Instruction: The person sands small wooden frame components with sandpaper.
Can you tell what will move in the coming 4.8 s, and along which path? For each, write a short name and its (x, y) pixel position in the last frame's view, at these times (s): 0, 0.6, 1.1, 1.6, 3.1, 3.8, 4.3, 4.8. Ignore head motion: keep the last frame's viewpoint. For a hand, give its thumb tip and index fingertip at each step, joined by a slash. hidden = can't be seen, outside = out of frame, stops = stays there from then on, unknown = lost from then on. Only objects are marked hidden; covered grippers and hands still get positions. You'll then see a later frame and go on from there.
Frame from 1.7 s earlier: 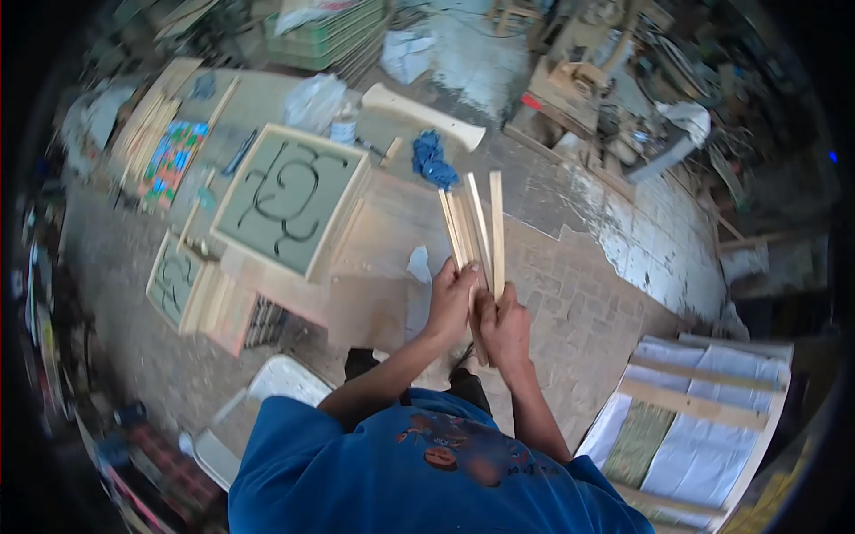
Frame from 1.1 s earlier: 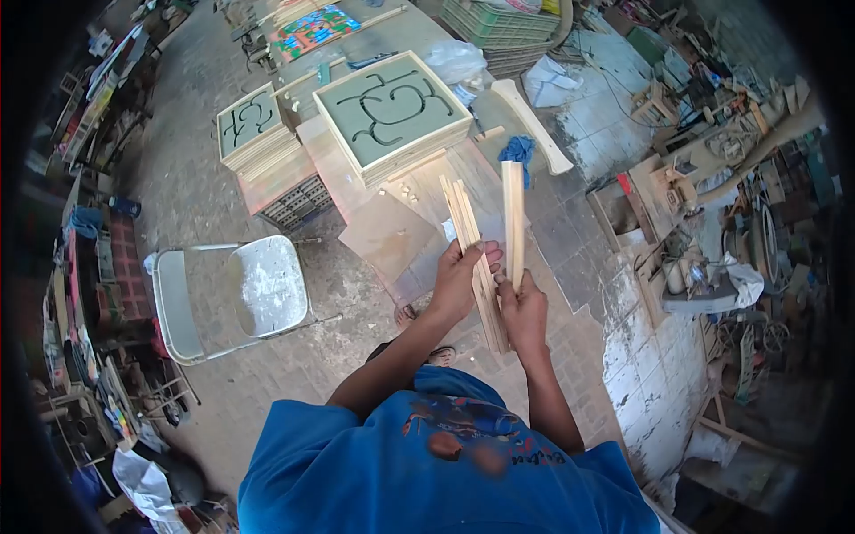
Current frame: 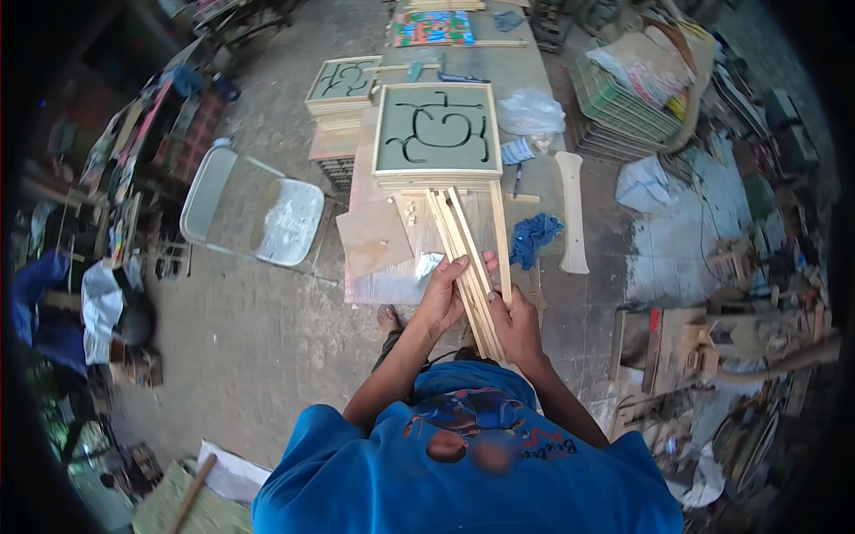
bundle of thin wooden strips: (470, 274) (435, 282) (425, 272) (434, 268) (485, 263) stops
left hand: (466, 256)/(476, 248) (427, 266)/(434, 253) (425, 259)/(424, 245) (437, 257)/(436, 244) (445, 301)/(446, 293) (468, 274)/(467, 265) (473, 271)/(473, 259) (472, 279)/(468, 272)
right hand: (492, 296)/(496, 292) (453, 300)/(458, 295) (439, 286)/(449, 286) (442, 287)/(461, 260) (474, 281)/(497, 269) (467, 293)/(479, 286) (501, 287)/(499, 279) (472, 257)/(496, 247)

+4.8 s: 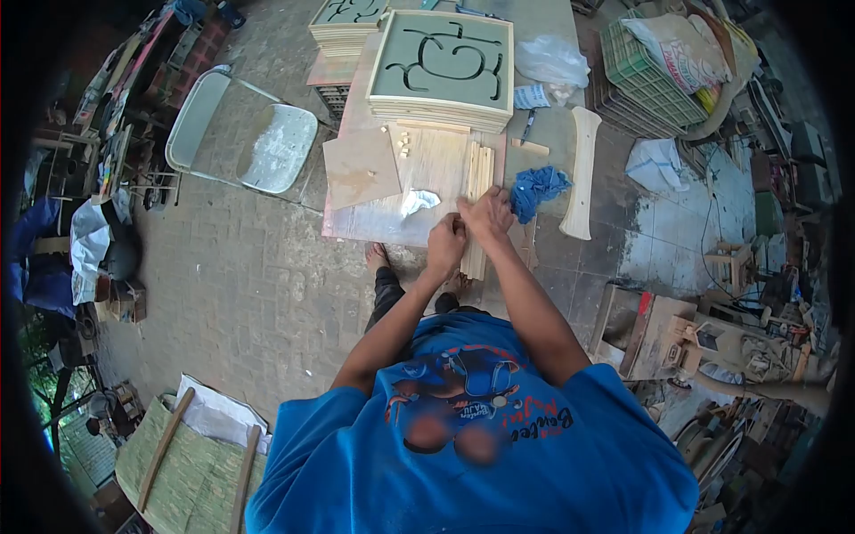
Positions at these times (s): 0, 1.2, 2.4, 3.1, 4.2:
bundle of thin wooden strips: (477, 210) (486, 194) (446, 199) (444, 194) (446, 188)
left hand: (463, 224)/(459, 217) (468, 219)/(478, 189) (438, 265)/(448, 263) (428, 251)/(438, 248) (385, 282)/(397, 278)
right hand: (466, 200)/(494, 193) (472, 213)/(490, 180) (438, 192)/(467, 185) (442, 184)/(468, 178) (403, 204)/(413, 192)

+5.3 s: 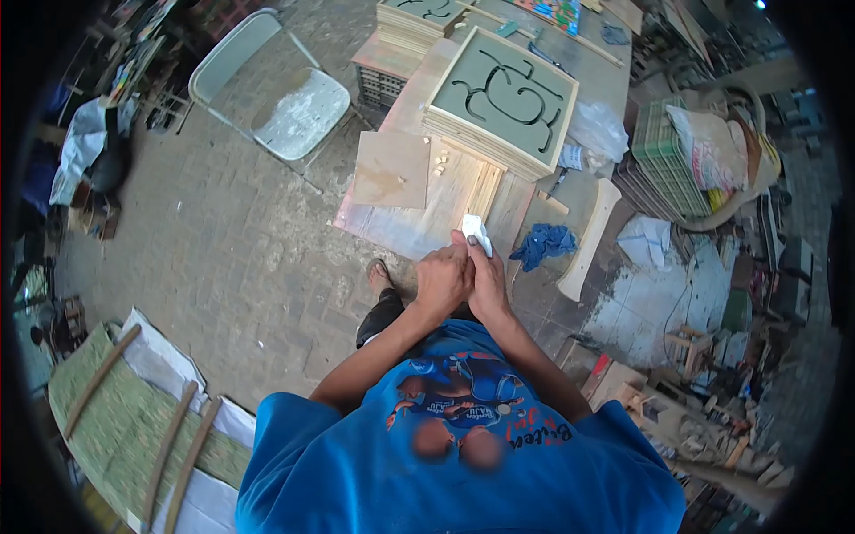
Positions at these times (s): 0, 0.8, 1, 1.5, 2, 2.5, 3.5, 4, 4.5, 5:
small white plastic glue bag: (476, 232) (521, 208) (519, 202) (500, 173) (498, 170) (495, 169) (498, 188) (498, 196) (500, 192) (499, 170)
left hand: (470, 258)/(462, 258) (479, 260)/(454, 240) stops
right hand: (473, 240)/(461, 231) (519, 190)/(511, 193) (512, 187)/(509, 189) (488, 175)/(491, 179) (489, 171)/(494, 175) (487, 170)/(493, 169) (491, 187)/(495, 187) (491, 197)/(497, 195) (491, 195)/(496, 193) (493, 169)/(499, 167)

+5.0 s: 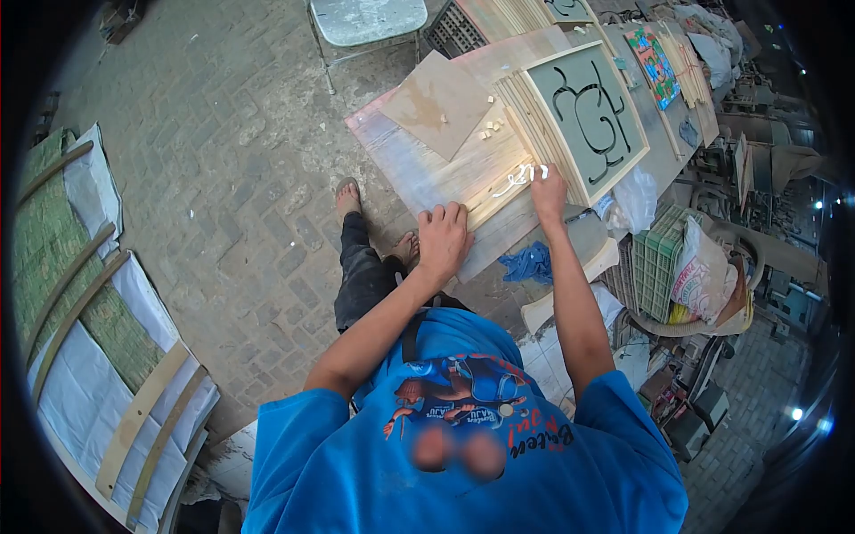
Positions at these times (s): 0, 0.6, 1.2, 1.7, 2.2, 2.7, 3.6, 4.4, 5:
bundle of thin wooden strips: (486, 202) (498, 202) (506, 199) (503, 197) (497, 196) (498, 197) (504, 196) (493, 201) (494, 201)
small white plastic glue bag: (540, 172) (565, 238) stops
green plastic spreader card: (621, 63) (621, 63) (621, 63) (621, 63) (614, 61) (610, 61) (615, 156) (528, 174) (528, 188)
right hand: (537, 168)/(542, 170) (566, 236)/(568, 234) (620, 238)/(616, 243) (642, 85)/(639, 81) (623, 69)/(621, 66) (617, 62)/(616, 66) (616, 176)/(616, 168) (538, 194)/(538, 182) (535, 205)/(535, 195)

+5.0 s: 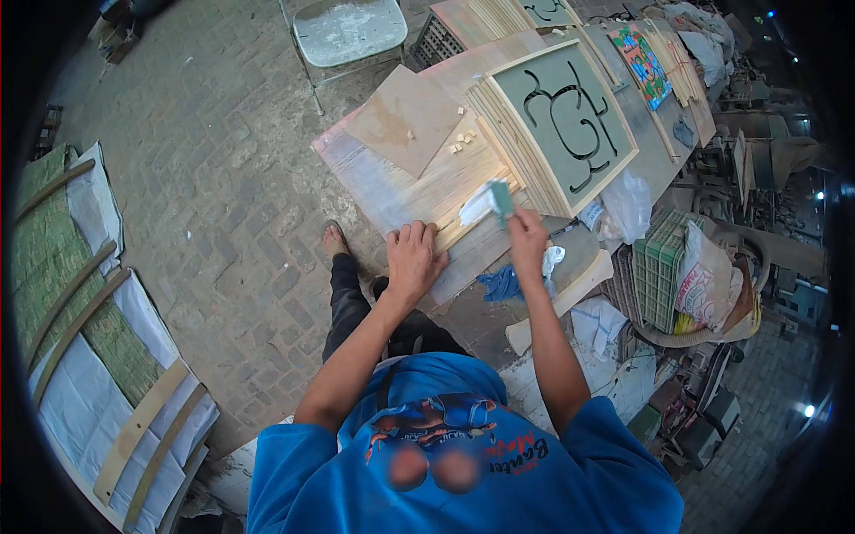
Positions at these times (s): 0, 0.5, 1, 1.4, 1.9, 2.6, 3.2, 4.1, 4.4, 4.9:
bundle of thin wooden strips: (464, 218) (453, 228) stops
green plastic spreader card: (501, 202) (518, 194) (492, 202) (501, 191) (498, 192) (508, 193) (505, 195) (492, 195) (482, 213) (500, 203)
left hand: (443, 256)/(435, 228) (426, 269)/(419, 240) stops
right hand: (510, 219)/(510, 208) (527, 211)/(529, 202) (507, 221)/(505, 209) (513, 209)/(513, 199) (510, 210)/(510, 199) (519, 210)/(520, 199) (517, 213)/(517, 202) (502, 214)/(502, 203) (495, 233)/(494, 223) (502, 225)/(504, 215)

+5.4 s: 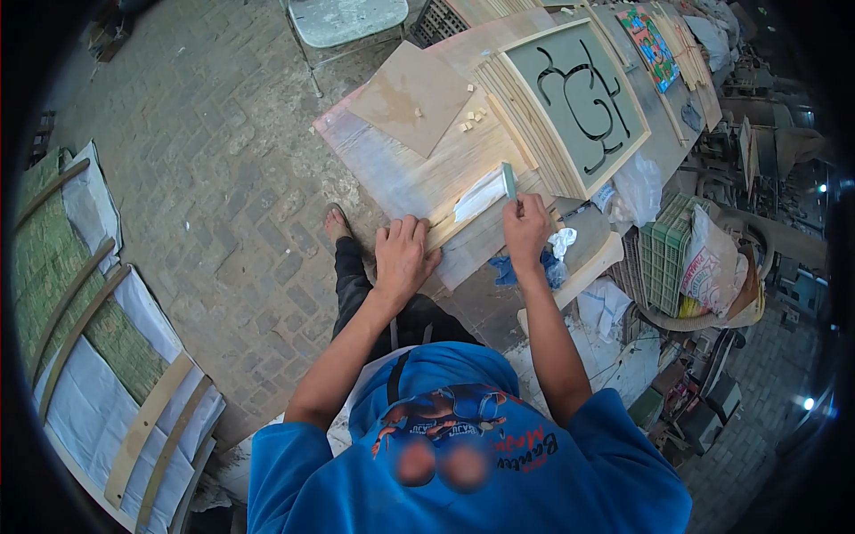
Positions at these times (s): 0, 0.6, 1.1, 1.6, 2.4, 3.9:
bundle of thin wooden strips: (460, 211) (458, 210) (457, 210) (460, 209) (458, 211) (472, 194)
green plastic spreader card: (509, 182) (490, 196) (478, 209) (515, 177) (463, 214) (534, 203)
right hand: (514, 203)/(515, 197) (488, 211)/(491, 207) (494, 226)/(494, 217) (519, 198)/(519, 187) (479, 228)/(477, 218) (537, 220)/(536, 214)

